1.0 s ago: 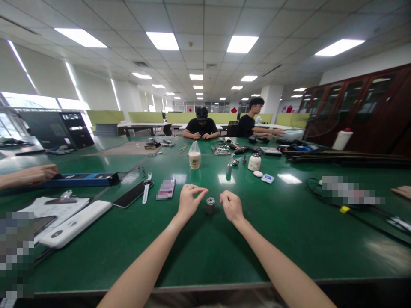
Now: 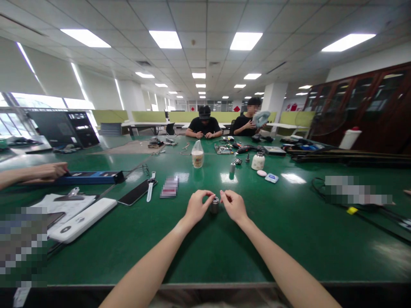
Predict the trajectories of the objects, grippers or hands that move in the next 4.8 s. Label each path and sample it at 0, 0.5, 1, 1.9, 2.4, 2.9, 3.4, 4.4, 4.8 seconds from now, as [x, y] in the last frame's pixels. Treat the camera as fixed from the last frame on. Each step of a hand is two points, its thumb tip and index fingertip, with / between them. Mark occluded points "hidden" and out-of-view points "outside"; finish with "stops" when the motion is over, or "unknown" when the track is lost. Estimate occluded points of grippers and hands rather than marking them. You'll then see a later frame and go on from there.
left hand: [214, 196]/[214, 196] [216, 199]/[216, 198] [207, 194]/[210, 191] [206, 195]/[209, 195] [203, 196]/[207, 197] [207, 195]/[208, 197] [216, 199]/[216, 197] [201, 197]/[199, 197] [212, 195]/[212, 194]
right hand: [221, 192]/[223, 203] [220, 193]/[221, 204] [214, 198]/[213, 197] [227, 195]/[227, 195] [224, 191]/[222, 191] [215, 197]/[213, 197] [221, 192]/[217, 192] [223, 197]/[216, 193] [223, 197]/[216, 193]

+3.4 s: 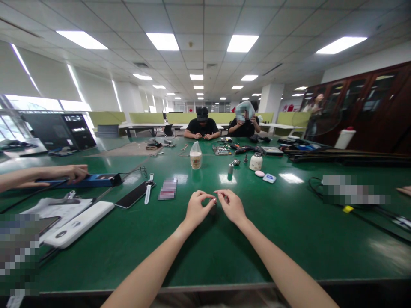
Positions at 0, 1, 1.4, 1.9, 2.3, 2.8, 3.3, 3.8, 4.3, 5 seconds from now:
left hand: [214, 200]/[214, 198] [199, 199]/[198, 198] [210, 196]/[210, 196] [214, 199]/[214, 199] [206, 196]/[208, 195] [206, 196]/[209, 196] [205, 196]/[209, 196] [206, 197]/[210, 196] stops
right hand: [219, 194]/[215, 193] [222, 199]/[214, 194] [221, 198]/[214, 194] [220, 200]/[213, 195] [213, 201]/[212, 199] [212, 198]/[212, 200] [227, 194]/[227, 195] [224, 198]/[225, 196] [220, 194]/[217, 193] [213, 198]/[212, 199]

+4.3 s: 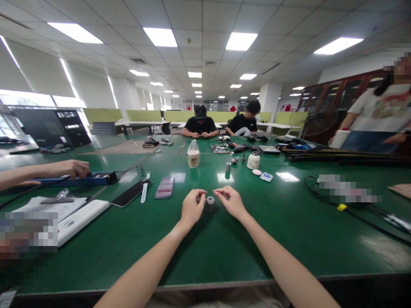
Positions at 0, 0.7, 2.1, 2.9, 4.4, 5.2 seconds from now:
left hand: [204, 195]/[207, 194] [206, 196]/[208, 195] [197, 195]/[196, 195] [209, 195]/[210, 195] [200, 193]/[201, 202] [203, 193]/[203, 204]

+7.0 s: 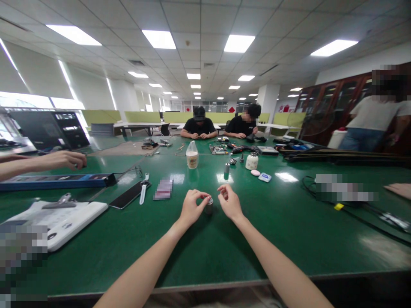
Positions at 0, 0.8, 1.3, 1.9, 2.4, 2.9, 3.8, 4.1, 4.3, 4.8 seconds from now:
right hand: [220, 196]/[218, 191] [210, 199]/[209, 198] [208, 199]/[208, 199] [218, 193]/[218, 194] [218, 198]/[219, 198] [219, 196]/[218, 196] [209, 198]/[207, 198] [209, 199]/[207, 198] [211, 197]/[207, 197] [212, 198]/[207, 198]

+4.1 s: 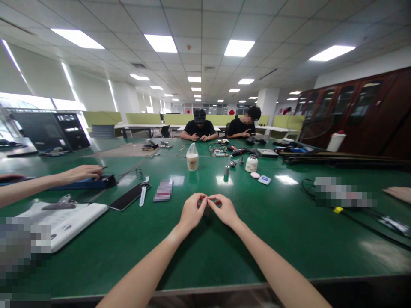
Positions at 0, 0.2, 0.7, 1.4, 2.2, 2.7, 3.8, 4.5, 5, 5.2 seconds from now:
left hand: [206, 199]/[208, 199] [208, 200]/[208, 198] [209, 200]/[209, 200] [196, 200]/[195, 199] [208, 200]/[208, 200] [203, 197]/[206, 194] stops
right hand: [209, 201]/[207, 200] [211, 199]/[207, 199] [212, 200]/[207, 200] [212, 200]/[207, 201] [212, 200]/[207, 201] [209, 202]/[207, 200] [221, 196]/[221, 197] [221, 200]/[221, 200] [209, 199]/[207, 199] [208, 200]/[206, 200]

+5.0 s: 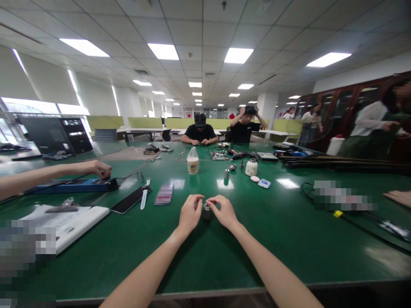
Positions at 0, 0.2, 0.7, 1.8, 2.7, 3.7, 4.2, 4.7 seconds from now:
left hand: [201, 200]/[204, 198] [202, 200]/[204, 198] [202, 200]/[203, 196] [193, 203]/[193, 202] [206, 202]/[207, 200] [194, 197]/[196, 204] [197, 196]/[198, 203] [201, 198]/[201, 203]
right hand: [208, 202]/[206, 202] [207, 203]/[205, 203] [208, 204]/[205, 204] [222, 200]/[219, 207] [218, 201]/[213, 205] [219, 201]/[219, 201] [211, 199]/[209, 198] [208, 203]/[205, 204]

